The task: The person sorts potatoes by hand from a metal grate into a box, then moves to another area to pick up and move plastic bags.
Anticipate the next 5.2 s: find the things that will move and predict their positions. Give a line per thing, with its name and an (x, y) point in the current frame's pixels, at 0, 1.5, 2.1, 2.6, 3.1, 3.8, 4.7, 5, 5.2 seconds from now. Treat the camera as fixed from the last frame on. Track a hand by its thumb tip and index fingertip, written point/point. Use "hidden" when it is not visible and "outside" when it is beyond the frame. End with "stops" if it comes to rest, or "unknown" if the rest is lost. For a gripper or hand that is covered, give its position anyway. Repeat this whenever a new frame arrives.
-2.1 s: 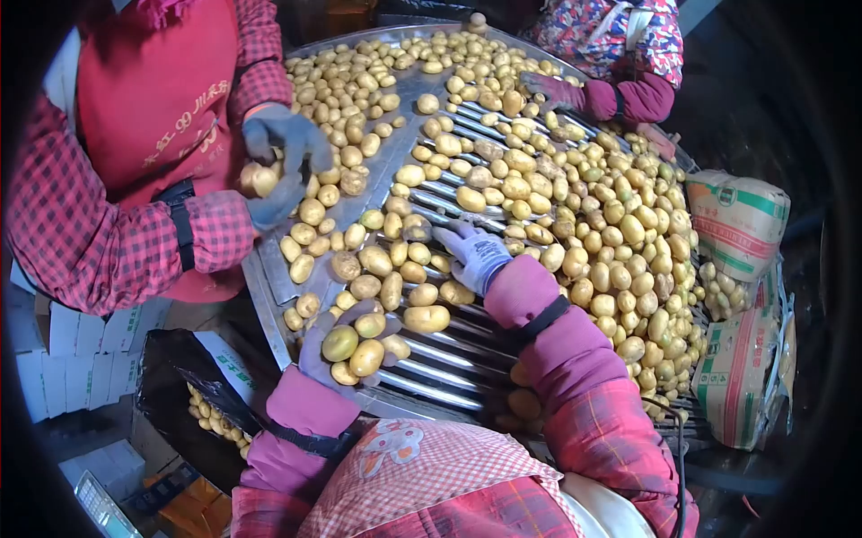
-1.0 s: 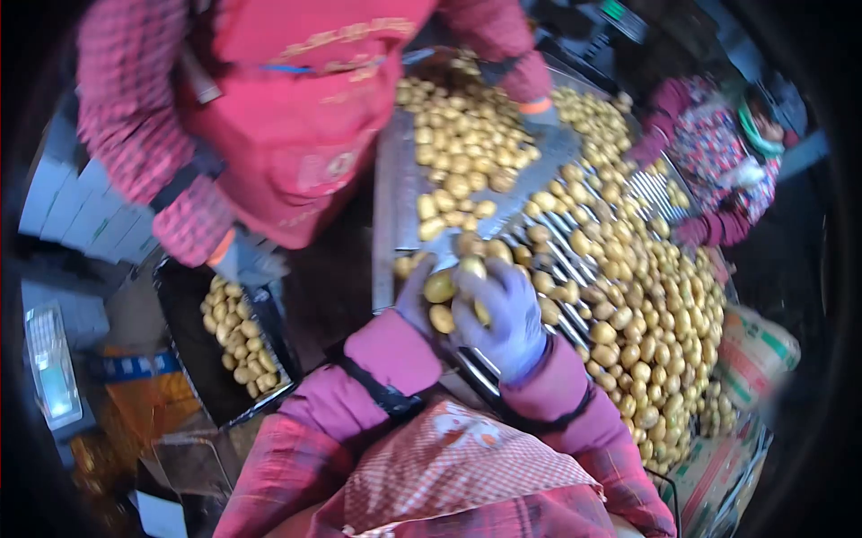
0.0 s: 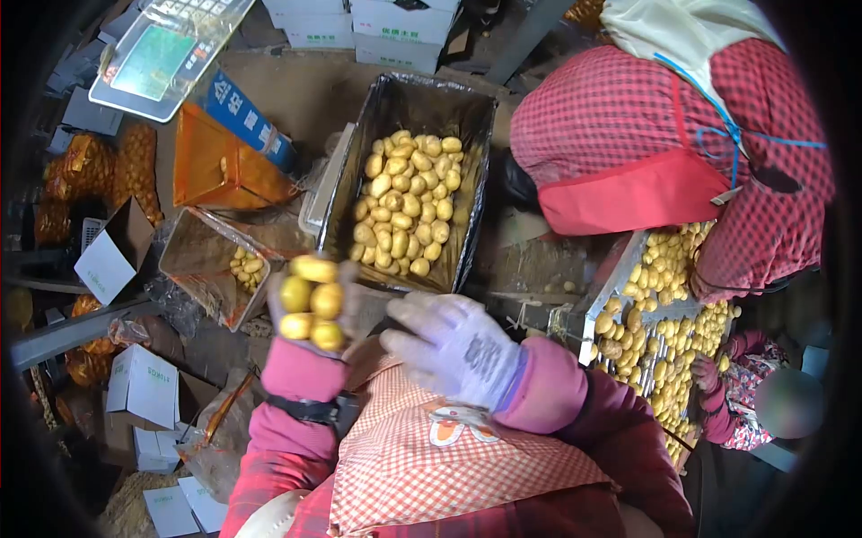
left hand: (289, 265)/(316, 260) (608, 348)/(624, 335) (604, 349)/(621, 333) (630, 405)/(638, 397) (606, 458)/(623, 456) (640, 397)/(643, 390) (635, 383)/(642, 367) (623, 397)/(632, 379) (626, 392)/(632, 377)
right hand: (415, 367)/(394, 337) (648, 440)/(655, 440) (631, 378)/(644, 373) (595, 455)/(594, 446) (590, 463)/(590, 453) stops

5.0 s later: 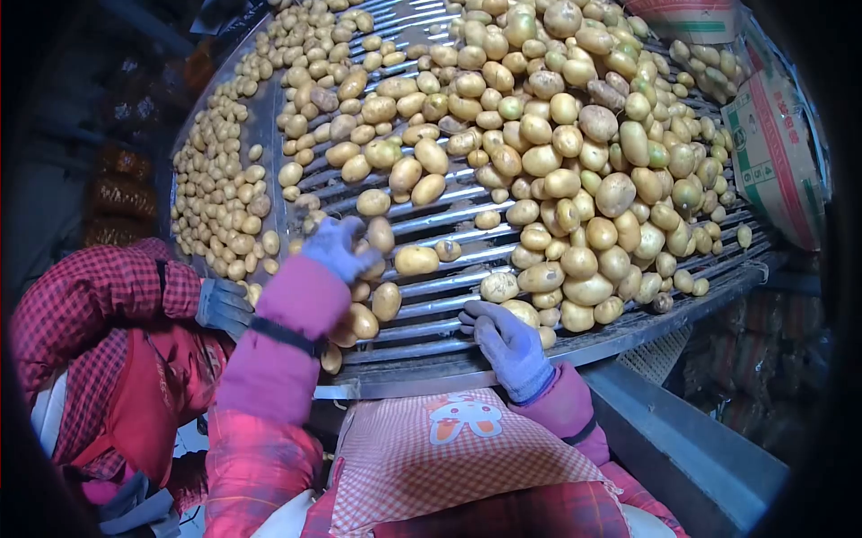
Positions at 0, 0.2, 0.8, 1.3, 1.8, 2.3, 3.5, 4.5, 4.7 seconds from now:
handful of small blemished potatoes: hidden hidden hidden (450, 266) (455, 250) (489, 294) (311, 390) hidden hidden
left hand: (378, 258)/(360, 228) (370, 253)/(357, 229) (350, 259)/(333, 249) (456, 281)/(441, 253) (445, 276)/(468, 264) (493, 333)/(503, 296) (294, 391)/(307, 356) outside/(499, 536) (556, 506)/(551, 498)
right hand: (478, 322)/(466, 307) (472, 329)/(463, 313) (467, 335)/(460, 315) (471, 332)/(463, 312) (470, 330)/(460, 311) (534, 289)/(480, 266) (340, 397)/(315, 367) (380, 353)/(364, 326) (375, 323)/(358, 294)

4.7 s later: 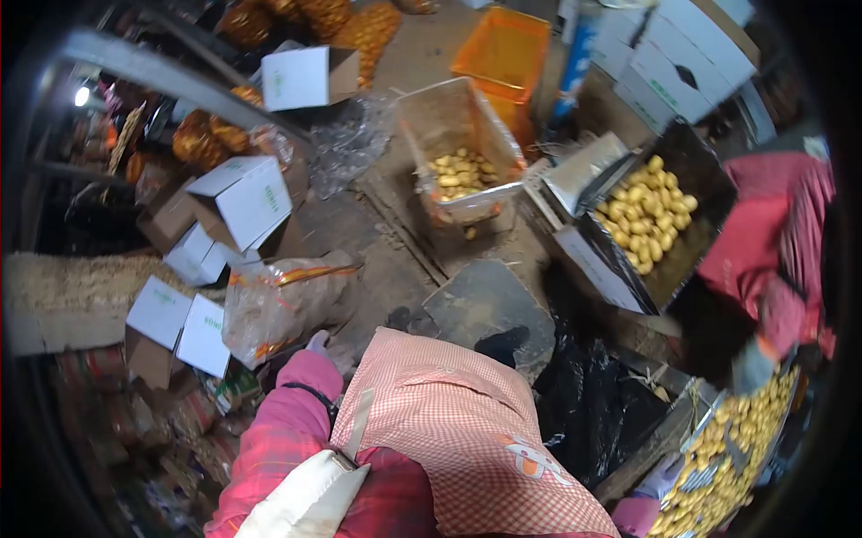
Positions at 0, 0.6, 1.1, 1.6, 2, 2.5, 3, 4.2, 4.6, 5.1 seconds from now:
left hand: (325, 324)/(340, 326) (290, 341)/(285, 337) (288, 356)/(281, 353) (284, 347)/(278, 342) (288, 349)/(282, 344) (290, 342)/(289, 348) (218, 231)/(223, 240) (252, 148)/(257, 149) (251, 147)/(252, 146) (244, 159)/(249, 165)
right hand: (672, 454)/(682, 452) (645, 463)/(654, 471) (650, 491)/(655, 498) (650, 487)/(657, 497) (575, 393)/(587, 397) (350, 175)/(356, 175) (300, 120)/(306, 122) (268, 155)/(272, 157) (262, 160)/(264, 161) (261, 171)/(264, 170)

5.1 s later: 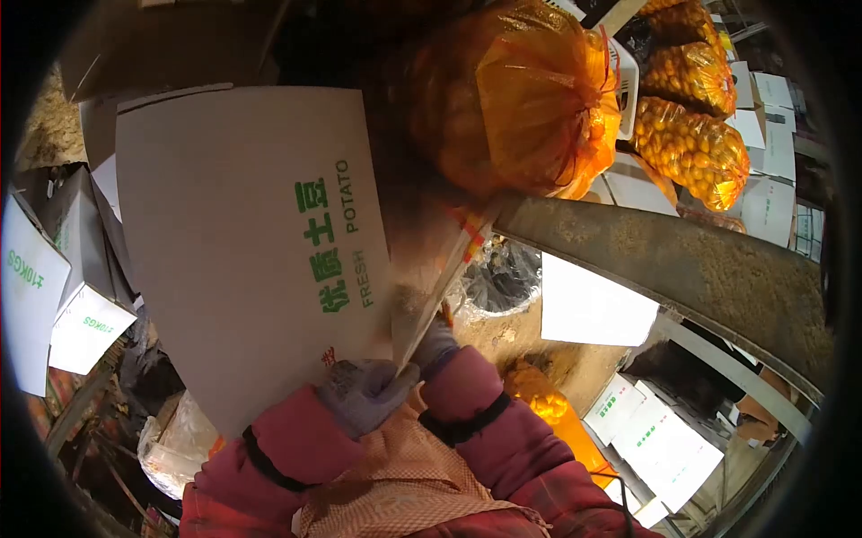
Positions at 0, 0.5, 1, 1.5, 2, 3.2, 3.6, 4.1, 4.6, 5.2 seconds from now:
clear plastic bag with orange stripes: (431, 276) (439, 275) (442, 281) (437, 285) (495, 346) outside hidden hidden (145, 468) hidden
left hand: (416, 380)/(400, 379) (427, 372)/(410, 362) (426, 351)/(398, 354) (423, 359)/(408, 349) (359, 402)/(355, 378) unknown
right hand: (388, 327)/(391, 303) (423, 325)/(439, 306) (459, 308)/(473, 303) (443, 340)/(448, 336) (533, 414)/(536, 425) outside unknown

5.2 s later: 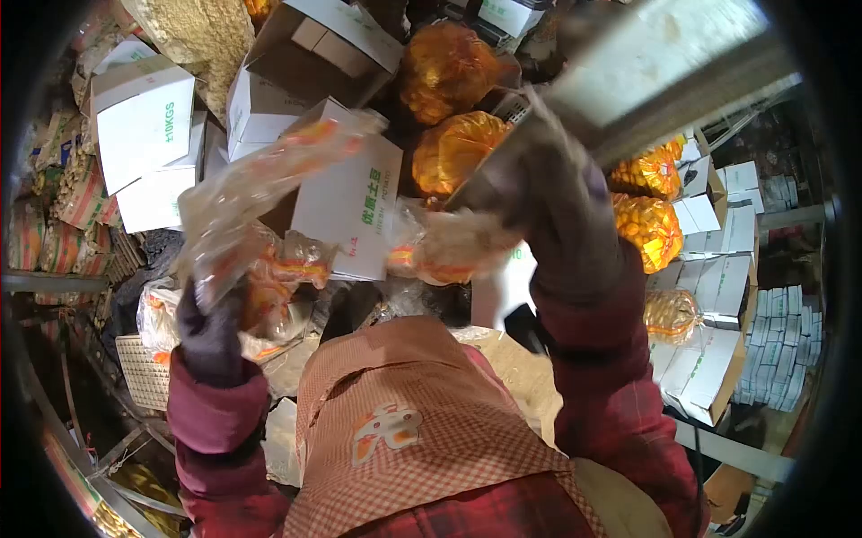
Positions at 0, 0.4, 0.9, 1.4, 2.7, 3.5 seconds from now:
clear plastic bag with orange stripes: (256, 195) (175, 352) (153, 448) outside outside (224, 534)
clear plastic bag with orange stripes: (461, 242) (390, 355) hidden hidden hidden hidden
clear plastic bag with orange stripes: hidden hidden (409, 258) (421, 245) (245, 487) hidden
left hand: (230, 287)/(220, 248) (239, 260)/(219, 208) unknown
right hand: (526, 147)/(493, 157) outside/(155, 500) (436, 237)/(435, 223) (451, 237)/(452, 230) outside/(145, 512) (374, 259)/(366, 254)

